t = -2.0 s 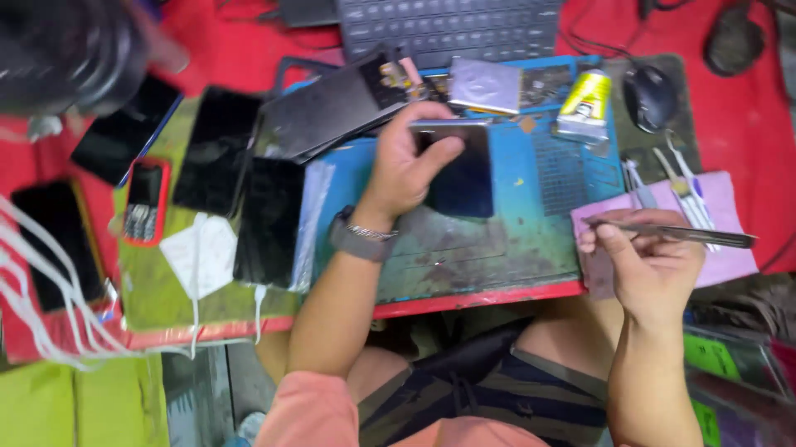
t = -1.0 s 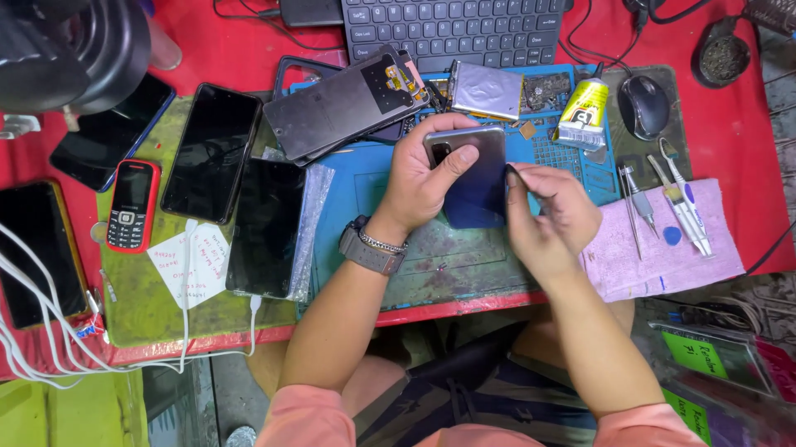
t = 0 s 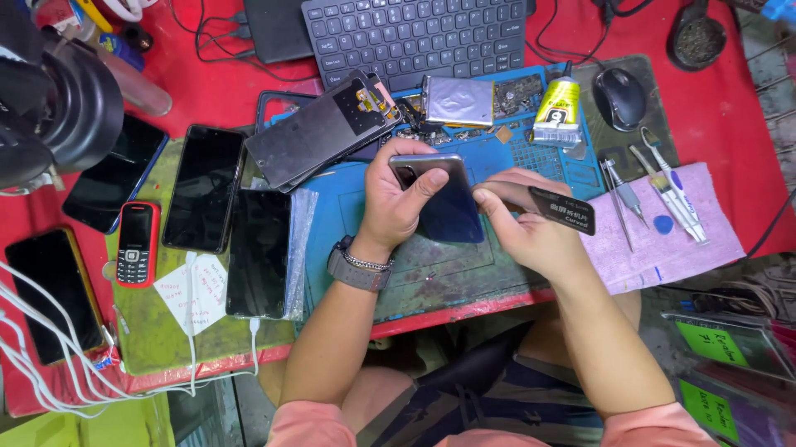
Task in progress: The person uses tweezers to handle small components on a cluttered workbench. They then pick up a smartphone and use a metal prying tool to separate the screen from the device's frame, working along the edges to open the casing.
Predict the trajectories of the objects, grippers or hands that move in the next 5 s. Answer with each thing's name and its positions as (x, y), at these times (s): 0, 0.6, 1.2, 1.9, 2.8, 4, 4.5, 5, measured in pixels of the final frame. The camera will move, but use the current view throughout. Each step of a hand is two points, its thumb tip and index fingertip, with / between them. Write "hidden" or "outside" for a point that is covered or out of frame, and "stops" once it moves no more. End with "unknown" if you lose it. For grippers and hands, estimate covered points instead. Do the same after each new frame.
dark blue smartphone: (440, 196) (441, 205) (444, 206) (453, 208) (451, 216) (485, 237) (483, 236) (456, 221)
thin metal prying card with black end: (537, 204) (540, 212) (539, 230) (534, 253) (531, 260) (548, 272) (522, 288) (509, 265)
left hand: (441, 168)/(428, 150) (449, 176)/(437, 158) (452, 178)/(440, 161) (464, 185)/(453, 167) (467, 197)/(456, 177) (499, 244)/(495, 221) (502, 245)/(497, 221) (463, 199)/(454, 173)
right hand: (476, 186)/(475, 199) (480, 197)/(481, 213) (483, 209)/(480, 221) (491, 229)/(485, 238) (482, 234)/(481, 246) (494, 262)/(494, 260) (486, 265)/(485, 269) (486, 263)/(489, 261)

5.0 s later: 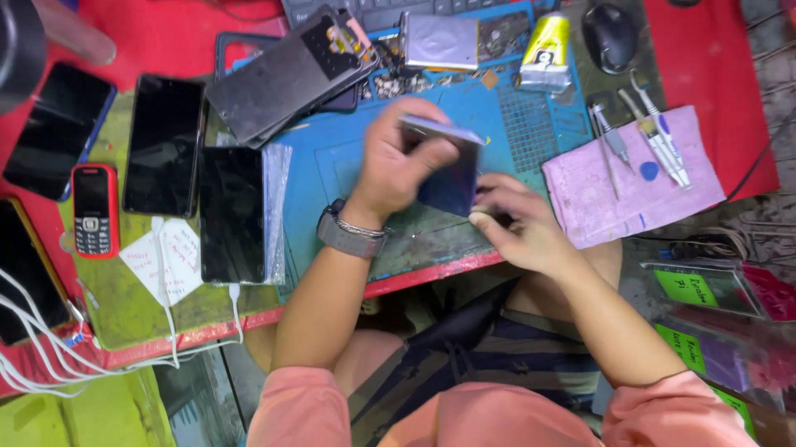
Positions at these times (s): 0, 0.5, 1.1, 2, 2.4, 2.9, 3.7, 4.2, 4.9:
dark blue smartphone: (444, 166) (464, 156) (455, 149) (456, 151) (455, 151) (454, 151) (457, 140) stops
thin metal prying card with black end: (498, 215) (530, 106) (533, 96) (557, 162) (591, 151) (565, 145) (584, 160) (585, 173) (567, 185)
left hand: (450, 142)/(440, 113) (453, 169)/(462, 139) (499, 173)/(505, 149) (504, 181)/(502, 166) (506, 187)/(500, 164) (506, 187)/(504, 166) (504, 184)/(513, 154) (491, 183)/(517, 154) (491, 184)/(515, 157)
right hand: (474, 214)/(478, 212) (517, 169)/(526, 175) (521, 146)/(524, 151) (524, 163)/(514, 159) (532, 166)/(532, 166) (521, 164)/(522, 177) (528, 166)/(526, 161) (527, 161)/(525, 175) (533, 165)/(533, 185)

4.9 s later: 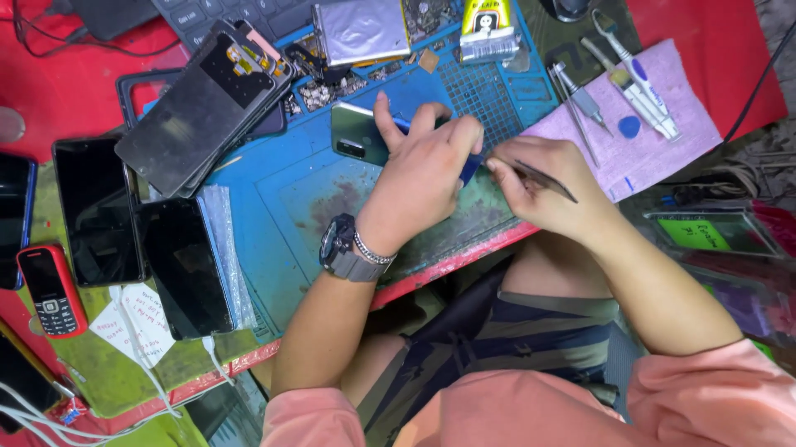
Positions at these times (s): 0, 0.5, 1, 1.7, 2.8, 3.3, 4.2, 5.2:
thin metal prying card with black end: (532, 175) (569, 169) (524, 192) (523, 184) (496, 194) (544, 167) (520, 140) (525, 183)
left hand: (454, 183)/(469, 154) (455, 189)/(467, 165) (455, 182)/(468, 163) (457, 191)/(468, 163) (440, 178)/(463, 152) (463, 185)/(416, 131) (429, 167)/(426, 117) (449, 163)/(434, 147)
right hand: (491, 160)/(495, 181) (518, 155)/(515, 166) (484, 167)/(479, 180) (489, 176)/(489, 193) (480, 195)/(492, 201) (479, 189)/(475, 188) (452, 123)/(450, 139) (487, 150)/(476, 161)

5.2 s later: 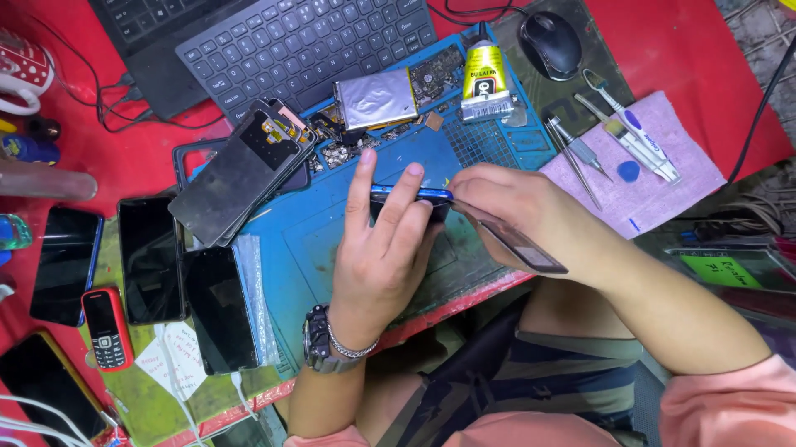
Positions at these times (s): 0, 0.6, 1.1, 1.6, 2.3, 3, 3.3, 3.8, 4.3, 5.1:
dark blue smartphone: (410, 205) (417, 225) (428, 274) (428, 291) (430, 292) (424, 291) (415, 275) (427, 263) (422, 271) (433, 277)
thin metal prying card with black end: (510, 237) (501, 255) (507, 282) (481, 293) (477, 285) (491, 301) (487, 293) (498, 276) (468, 293) (483, 288)
left hand: (439, 222)/(425, 209) (477, 264)/(419, 248) (439, 290)/(434, 276) (425, 314)/(434, 292) (421, 322)/(436, 293) (418, 336)/(434, 302) (415, 322)/(418, 287) (419, 293)/(424, 274) (415, 313)/(426, 281) (417, 332)/(440, 290)
right hand: (475, 208)/(464, 218) (467, 242)/(457, 243) (460, 255)/(448, 256) (451, 260)/(439, 256) (449, 265)/(438, 255) (460, 272)/(445, 259) (452, 260)/(442, 253) (453, 258)/(445, 245) (450, 276)/(438, 263) (460, 263)/(443, 261)

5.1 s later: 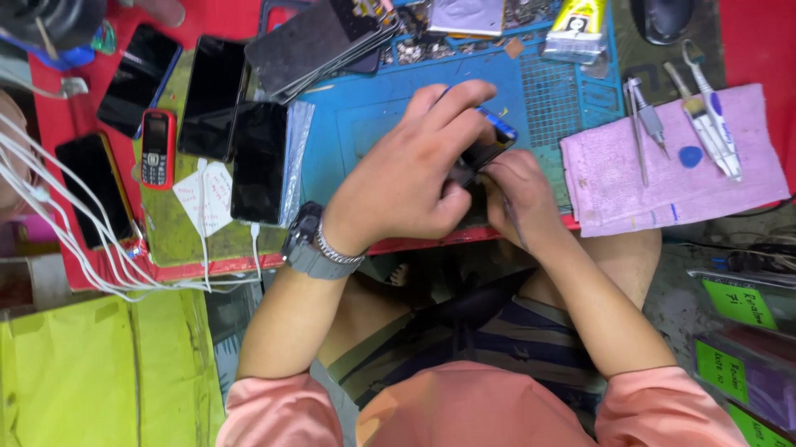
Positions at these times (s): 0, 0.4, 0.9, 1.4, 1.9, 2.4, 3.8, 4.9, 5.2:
dark blue smartphone: (479, 137) (481, 162) (475, 170) (466, 172) (479, 180) (482, 178) (434, 159) (470, 153) (474, 154)
thin metal prying card with black end: (507, 209) (504, 223) (513, 222) (497, 227) (497, 231) (497, 229) (525, 199) (476, 258) (478, 260)
left hand: (446, 187)/(481, 150) (448, 211)/(492, 170) (439, 219)/(489, 177) (431, 218)/(480, 177) (444, 230)/(495, 185) (449, 229)/(497, 185) (426, 198)/(417, 158) (509, 187)/(444, 197) (511, 185)/(447, 202)
right hand: (494, 179)/(479, 172) (485, 186)/(476, 176) (492, 187)/(480, 176) (486, 193)/(476, 178) (487, 195)/(478, 176) (483, 192)/(476, 173) (494, 171)/(488, 173) (470, 218)/(477, 227) (472, 217)/(483, 226)

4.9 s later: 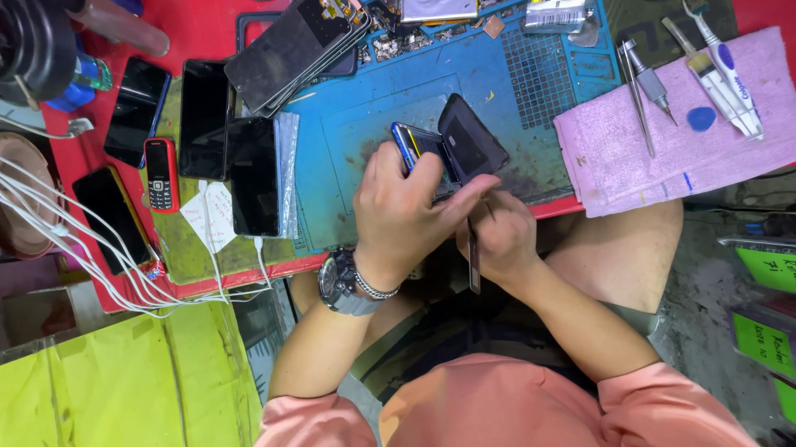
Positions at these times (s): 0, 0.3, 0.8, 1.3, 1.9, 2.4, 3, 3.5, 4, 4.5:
dark blue smartphone: (443, 149) (446, 150) (448, 155) (438, 187) (465, 150) (461, 151) (460, 150) (463, 144) (465, 145) (435, 178)
thin metal prying card with black end: (474, 251) (476, 252) (458, 254) (499, 248) (508, 241) (500, 226) (501, 237) (499, 224) (497, 223) (512, 223)
left hand: (487, 179)/(421, 196) (488, 177)/(424, 201) (496, 184)/(432, 200) (456, 207)/(434, 214) (440, 213)/(452, 199) (444, 218)/(460, 197) (444, 216)/(470, 184) (446, 211)/(462, 194) (445, 213)/(461, 195) (409, 217)/(451, 200)
right hand: (463, 211)/(472, 218) (466, 209)/(479, 217) (465, 217)/(476, 218) (477, 210)/(478, 204) (515, 235)/(495, 202) (488, 189)/(488, 193) (495, 204)/(496, 202) (490, 194)/(493, 191) (485, 196)/(487, 188) (495, 197)/(495, 195)

